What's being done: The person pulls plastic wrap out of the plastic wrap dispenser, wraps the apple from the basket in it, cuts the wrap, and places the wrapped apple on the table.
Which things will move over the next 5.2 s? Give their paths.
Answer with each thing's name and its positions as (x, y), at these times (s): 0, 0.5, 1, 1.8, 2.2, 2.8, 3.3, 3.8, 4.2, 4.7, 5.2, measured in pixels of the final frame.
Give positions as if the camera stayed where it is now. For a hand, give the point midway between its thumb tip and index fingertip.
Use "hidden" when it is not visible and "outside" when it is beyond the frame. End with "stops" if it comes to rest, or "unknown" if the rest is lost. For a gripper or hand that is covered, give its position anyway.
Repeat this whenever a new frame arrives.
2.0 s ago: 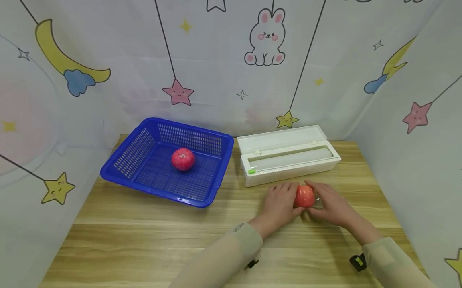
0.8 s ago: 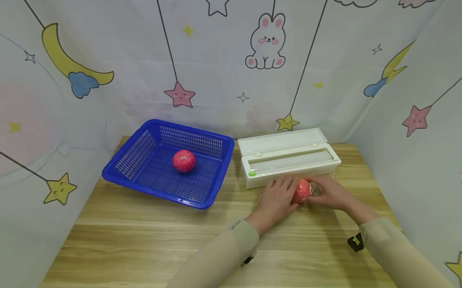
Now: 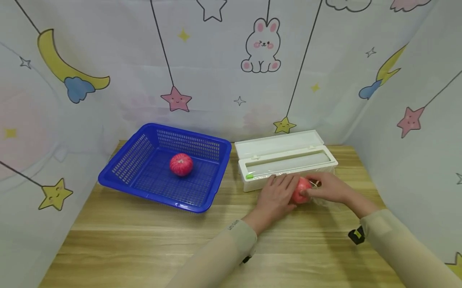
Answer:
orange-red apple: (302, 190) (304, 188) (304, 187) (305, 186) (304, 180) (303, 176) (303, 175) (306, 175) (306, 174) (306, 173) (307, 171)
clear plastic wrap sheet: (313, 188) (314, 185) (317, 184) (318, 180) (308, 179) (304, 174) (305, 174) (307, 173) (307, 171) (308, 170) (308, 167)
left hand: (292, 189) (295, 187) (296, 187) (296, 185) (297, 181) (298, 179) (299, 172) (295, 173) (294, 172) (294, 172) (292, 167)
right hand: (295, 186) (298, 183) (316, 185) (324, 176) (304, 185) (302, 177) (303, 175) (303, 172) stops

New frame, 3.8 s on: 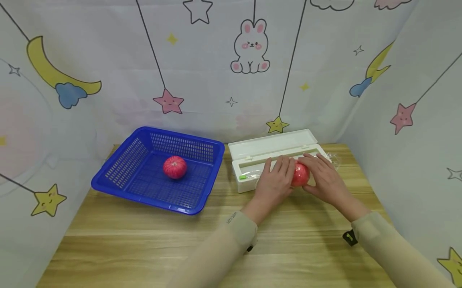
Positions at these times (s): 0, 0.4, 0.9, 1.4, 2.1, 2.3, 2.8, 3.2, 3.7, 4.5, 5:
orange-red apple: (299, 174) (299, 173) (299, 172) (300, 170) (299, 151) (299, 145) (302, 135) (307, 129) (317, 125) (330, 106) (343, 100)
clear plastic wrap sheet: (300, 172) (300, 170) (301, 169) (300, 166) (303, 157) (302, 155) (301, 147) (306, 143) (313, 141) (324, 130) (330, 131)
left hand: (288, 173) (287, 171) (287, 171) (285, 166) (285, 153) (285, 148) (288, 140) (293, 135) (299, 130) (310, 113) (319, 105)
right hand: (296, 171) (296, 171) (297, 170) (297, 168) (295, 151) (295, 146) (298, 137) (304, 133) (313, 128) (327, 111) (340, 105)

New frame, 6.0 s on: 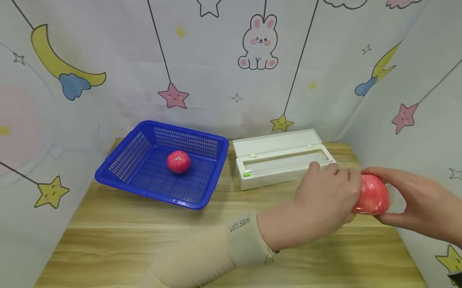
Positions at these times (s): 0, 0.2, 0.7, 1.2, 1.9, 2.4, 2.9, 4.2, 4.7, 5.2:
orange-red apple: (370, 195) (366, 215) (346, 234) (325, 232) (319, 227) (316, 224) (313, 217) (308, 207) stops
clear plastic wrap sheet: (356, 194) (331, 199) (305, 202) (299, 202) (301, 199) (298, 199) (299, 195) (300, 192) stops
left hand: (344, 193) (341, 212) (326, 234) (313, 236) (314, 225) (311, 220) (304, 214) (300, 208) stops
right hand: (359, 195) (352, 214) (336, 231) (321, 230) (313, 224) (313, 219) (310, 217) (306, 206) stops

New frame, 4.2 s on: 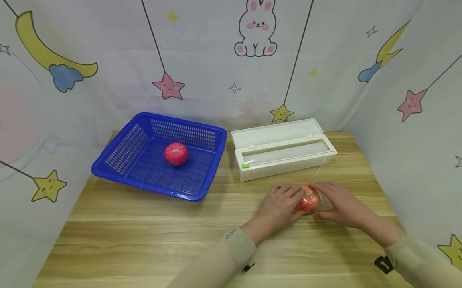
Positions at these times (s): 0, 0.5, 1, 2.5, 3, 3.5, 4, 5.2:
clear plastic wrap sheet: (300, 185) (297, 185) (298, 184) (287, 197) (280, 196) stops
left hand: (300, 201) (298, 200) (298, 203) (250, 167) (247, 165) stops
right hand: (305, 199) (302, 197) (303, 199) (303, 199) (306, 200) (311, 204) (304, 193) (241, 165)

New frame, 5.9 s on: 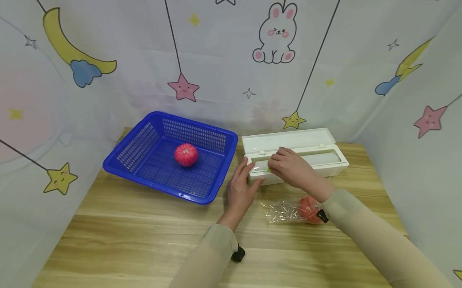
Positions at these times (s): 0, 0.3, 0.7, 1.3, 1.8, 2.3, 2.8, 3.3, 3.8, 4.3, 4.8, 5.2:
clear plastic wrap sheet: (294, 208) (294, 208) (294, 208) (294, 208) (294, 208) (294, 208) (294, 208) (294, 208) (316, 198) (320, 195) stops
green sliding cutter: (270, 170) (282, 169) (297, 167) (313, 165) hidden hidden hidden hidden hidden hidden hidden (345, 161)
right hand: (266, 169) (278, 168) (293, 167) (310, 166) (323, 165) (337, 163) (328, 166) (323, 165) (324, 167) (326, 168) (330, 174) (341, 187)

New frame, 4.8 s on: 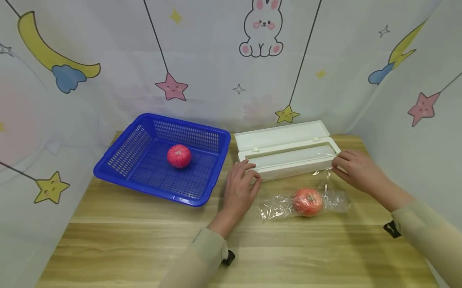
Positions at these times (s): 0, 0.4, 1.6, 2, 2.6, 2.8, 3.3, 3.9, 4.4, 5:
orange-red apple: (308, 202) (308, 202) (308, 202) (308, 202) (309, 199) (309, 199) (308, 200) (289, 198) (279, 194) (275, 190)
clear plastic wrap sheet: (302, 198) (302, 199) (303, 203) (308, 201) (309, 199) (309, 199) (308, 199) (287, 197) (278, 193) (274, 189)
left hand: (255, 178) (258, 188) (259, 211) (292, 195) (300, 196) (301, 196) (299, 200) (281, 197) (271, 194) (268, 190)
right hand: (325, 168) (335, 181) (335, 197) (314, 186) (307, 188) (308, 187) (306, 186) (294, 185) (288, 179) (286, 180)

